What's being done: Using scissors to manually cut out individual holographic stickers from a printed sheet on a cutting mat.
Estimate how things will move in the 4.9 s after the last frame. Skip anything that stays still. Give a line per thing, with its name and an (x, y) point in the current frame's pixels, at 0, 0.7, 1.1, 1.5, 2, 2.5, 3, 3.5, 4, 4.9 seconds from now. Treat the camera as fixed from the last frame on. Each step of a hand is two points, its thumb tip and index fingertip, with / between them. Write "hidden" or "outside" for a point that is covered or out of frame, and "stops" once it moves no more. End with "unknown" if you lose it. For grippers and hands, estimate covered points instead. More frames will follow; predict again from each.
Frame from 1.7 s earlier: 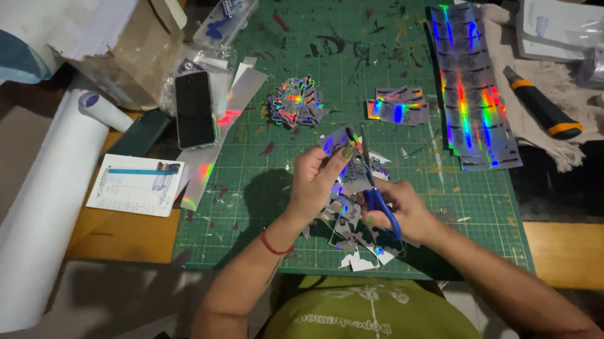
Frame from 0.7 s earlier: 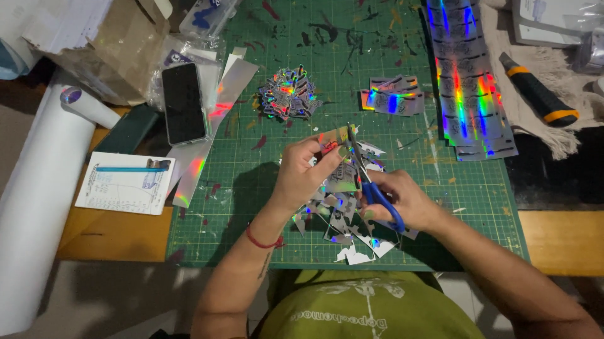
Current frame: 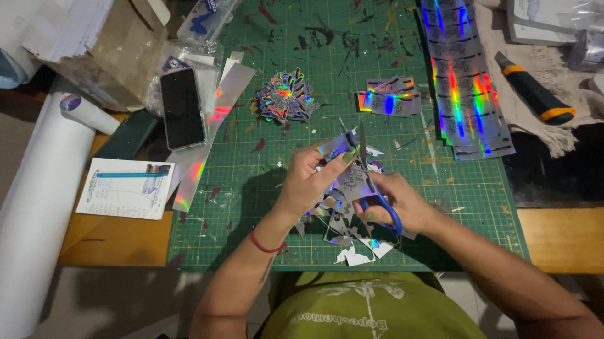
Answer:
left hand: (355, 156)/(349, 170) (352, 155)/(343, 173) (355, 155)/(352, 170) (344, 157)/(344, 170) (344, 150)/(336, 173) (339, 150)/(334, 176) (353, 152)/(342, 177) (347, 153)/(336, 179) (351, 157)/(344, 178) (355, 158)/(354, 174)
right hand: (357, 216)/(355, 202) (361, 214)/(358, 206) (358, 210)/(357, 208) (360, 210)/(363, 203) (351, 213)/(357, 202) (357, 213)/(362, 204) (357, 212)/(356, 200) (357, 210)/(359, 201) (359, 211)/(366, 200) (354, 203)/(361, 200)

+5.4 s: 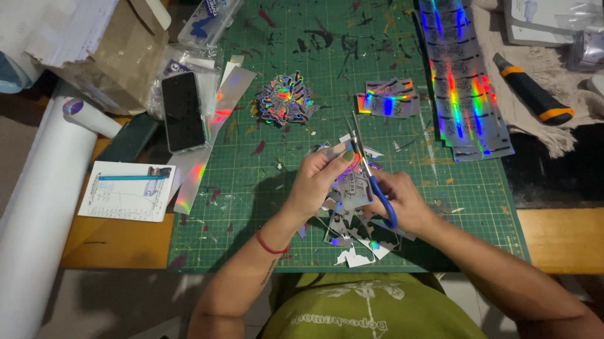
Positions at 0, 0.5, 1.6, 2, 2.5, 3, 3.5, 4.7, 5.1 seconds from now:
blue-handled scissors: (370, 176) (368, 175) (368, 177) (367, 180) (365, 182) (381, 167) (368, 174) (362, 181) (362, 182)
holographic printed sticker piece: (348, 175) (342, 174) (332, 176) (319, 171) (311, 165) (333, 131) (317, 131) (328, 120) (331, 122)
left hand: (355, 157)/(356, 172) (344, 154)/(339, 171) (346, 152)/(338, 177) (337, 155)/(333, 165) (330, 155)/(319, 164) (346, 183)/(345, 148) (330, 137)/(334, 152) (325, 138)/(327, 152) (329, 141)/(328, 152)
right hand: (354, 200)/(362, 202) (357, 196)/(366, 204) (356, 200)/(361, 200) (359, 206)/(367, 207) (358, 207)/(369, 208) (367, 185)/(369, 192) (357, 199)/(362, 199) (356, 208)/(362, 206) (352, 209)/(359, 205)

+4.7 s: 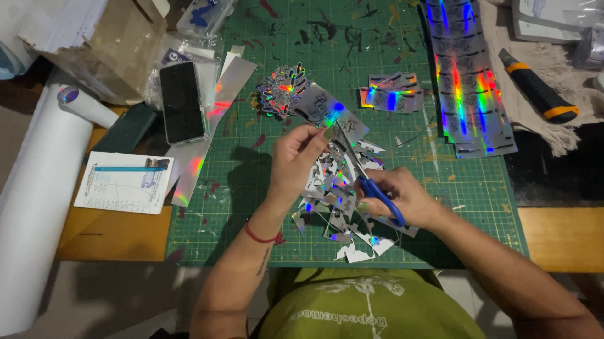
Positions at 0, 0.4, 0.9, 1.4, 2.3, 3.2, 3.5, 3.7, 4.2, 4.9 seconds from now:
holographic printed sticker piece: (331, 114) (334, 117) (333, 116) (337, 117) (335, 141) (330, 129) (332, 133) (333, 135) (332, 143) (330, 145)
left hand: (328, 133)/(329, 147) (332, 136)/(331, 148) (334, 135)/(332, 145) (337, 139)/(337, 149) (356, 155)/(353, 147) (336, 149)/(334, 167) (337, 150)/(334, 166) (339, 155)/(336, 166) (351, 154)/(350, 151) (342, 162)/(345, 152)

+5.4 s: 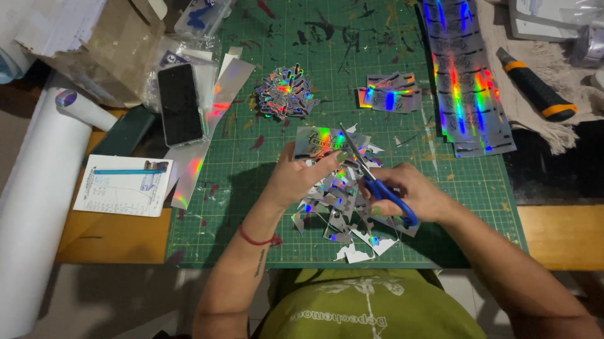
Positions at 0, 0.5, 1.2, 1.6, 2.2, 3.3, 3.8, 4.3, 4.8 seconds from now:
blue-handled scissors: (372, 179) (373, 179) (371, 177) (372, 177) (373, 177) (392, 172) (373, 174) stops
holographic printed sticker piece: (325, 143) (324, 148) (330, 153) (329, 153) (333, 156) (346, 151) (346, 168) (352, 174) (356, 172)
left hand: (340, 159)/(340, 153) (337, 158)/(334, 158) (349, 158)/(342, 169) (347, 152)/(337, 175) (353, 160)/(352, 167) (321, 161)/(343, 136) (351, 152)/(352, 158) (355, 155)/(350, 168) (355, 155)/(349, 170)
right hand: (369, 212)/(372, 203) (369, 210)/(375, 201) (367, 214)/(360, 201) (370, 215)/(369, 202) (366, 209)/(359, 201) (384, 203)/(389, 195) (368, 203)/(363, 200) (369, 213)/(369, 208) (366, 210)/(365, 202)

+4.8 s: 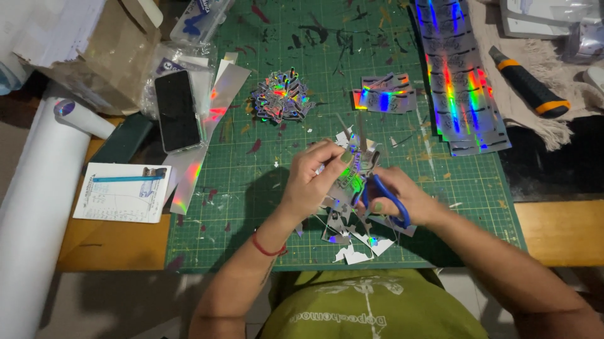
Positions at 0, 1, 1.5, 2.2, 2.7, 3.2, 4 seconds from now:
holographic printed sticker piece: (351, 173) (345, 168) (336, 159) (335, 142) (320, 139) (323, 141) (315, 136)
left hand: (350, 156)/(344, 171) (345, 154)/(346, 158) (333, 146)/(339, 138) (341, 152)/(337, 165) (325, 148)/(329, 152) (328, 151)/(330, 154) (322, 150)/(323, 162)
right hand: (362, 211)/(361, 202) (360, 205)/(360, 197) (358, 205)/(362, 198) (361, 194)/(364, 188) (352, 203)/(357, 195) (354, 203)/(357, 194) (358, 207)/(363, 200)

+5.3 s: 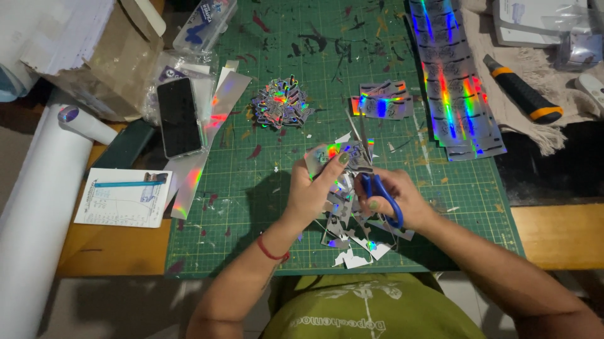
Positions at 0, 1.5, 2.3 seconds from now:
blue-handled scissors: (373, 175) (359, 184) (359, 183)
holographic printed sticker piece: (336, 158) (321, 131) (327, 137)
left hand: (343, 161)/(338, 177) (326, 145)/(327, 164) (331, 149)/(319, 175)
right hand: (361, 204)/(359, 200) (348, 212)/(351, 203) (352, 211)/(352, 202)

